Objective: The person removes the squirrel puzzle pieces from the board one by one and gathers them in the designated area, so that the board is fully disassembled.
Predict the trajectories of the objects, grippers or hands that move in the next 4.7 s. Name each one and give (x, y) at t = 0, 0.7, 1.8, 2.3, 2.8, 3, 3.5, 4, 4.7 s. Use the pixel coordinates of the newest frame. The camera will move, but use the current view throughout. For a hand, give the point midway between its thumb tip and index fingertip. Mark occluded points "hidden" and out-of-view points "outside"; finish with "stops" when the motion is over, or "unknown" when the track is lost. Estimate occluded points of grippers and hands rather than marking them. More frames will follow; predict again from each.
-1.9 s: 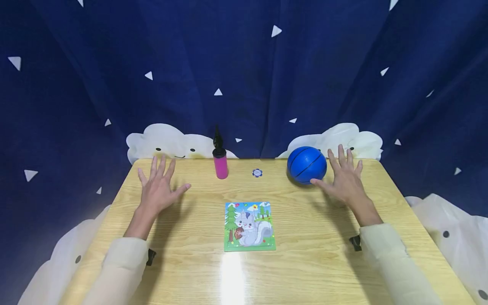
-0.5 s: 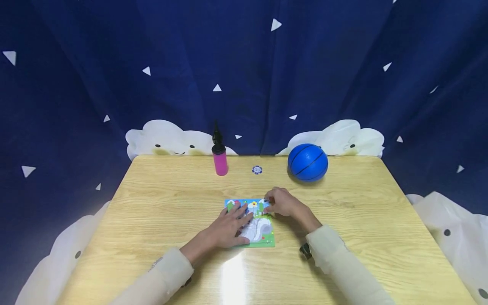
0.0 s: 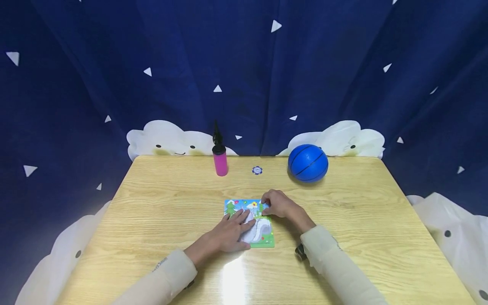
puzzle piece with small trees and sky: (262, 208) (261, 207) (285, 205) (312, 205) (325, 206) stops
right hand: (264, 208) (264, 209) (290, 199) (316, 198) (329, 200) (330, 200) (310, 198) (274, 201) (254, 205)

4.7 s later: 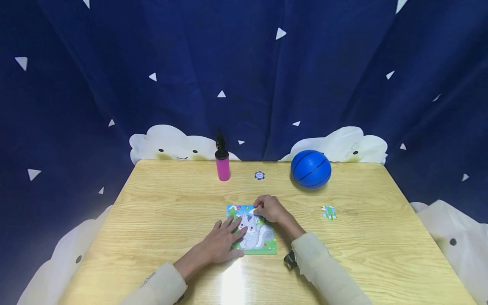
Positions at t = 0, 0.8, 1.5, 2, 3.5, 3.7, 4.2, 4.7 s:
puzzle piece with blue sky and squirrel ears: (249, 212) (249, 212) (250, 212) (259, 208) (307, 210) stops
right hand: (256, 210) (256, 208) (256, 209) (267, 203) (315, 206) (315, 206) (303, 201) (274, 204)

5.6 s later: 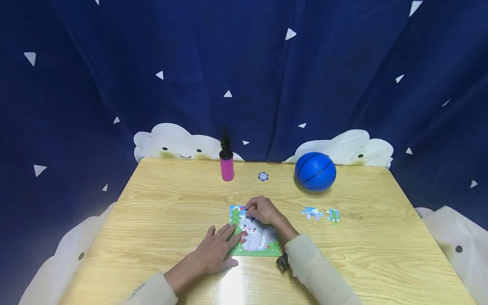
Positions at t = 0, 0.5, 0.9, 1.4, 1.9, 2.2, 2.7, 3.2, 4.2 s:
puzzle piece with pine treetop: (237, 213) (237, 213) (237, 213) (237, 214) (238, 214) (245, 213) (273, 208) (291, 210) (295, 213)
right hand: (248, 212) (246, 211) (246, 211) (247, 210) (248, 208) (254, 206) (282, 201) (299, 205) (297, 207)

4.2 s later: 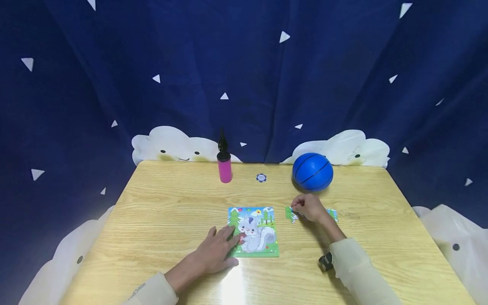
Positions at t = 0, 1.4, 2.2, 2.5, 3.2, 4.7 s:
puzzle piece with squirrel tail: (268, 231) (268, 231) (267, 230) (268, 230) (298, 224) (335, 235)
right hand: (295, 207) (271, 224) (271, 223) (275, 221) (305, 215) (342, 226)

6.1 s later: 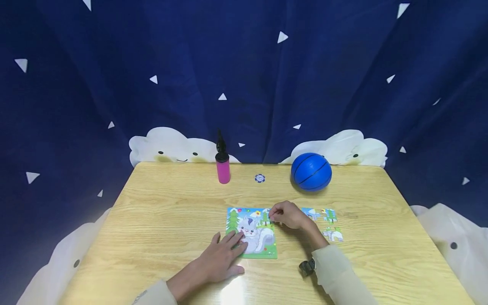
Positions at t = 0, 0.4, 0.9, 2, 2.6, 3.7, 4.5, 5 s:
puzzle piece with squirrel face: (251, 231) (251, 231) (251, 231) (259, 229) (288, 230) (314, 234) stops
right hand: (273, 217) (258, 219) (253, 221) (262, 217) (291, 217) (314, 222) (291, 215) (260, 220)

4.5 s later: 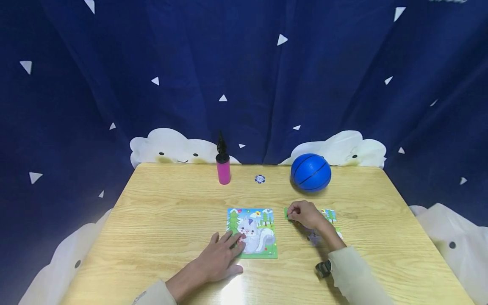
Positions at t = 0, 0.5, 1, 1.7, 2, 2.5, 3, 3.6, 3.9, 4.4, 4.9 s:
puzzle piece with pine branches and acorn: (235, 230) (235, 230) (235, 230) (235, 231) (236, 229) (237, 229) (249, 226) (281, 224) (290, 227) (293, 232) (294, 233)
right hand: (291, 215) (261, 220) (249, 223) (244, 226) (245, 225) (245, 224) (257, 218) (289, 217) (297, 220) (299, 226) (300, 223)

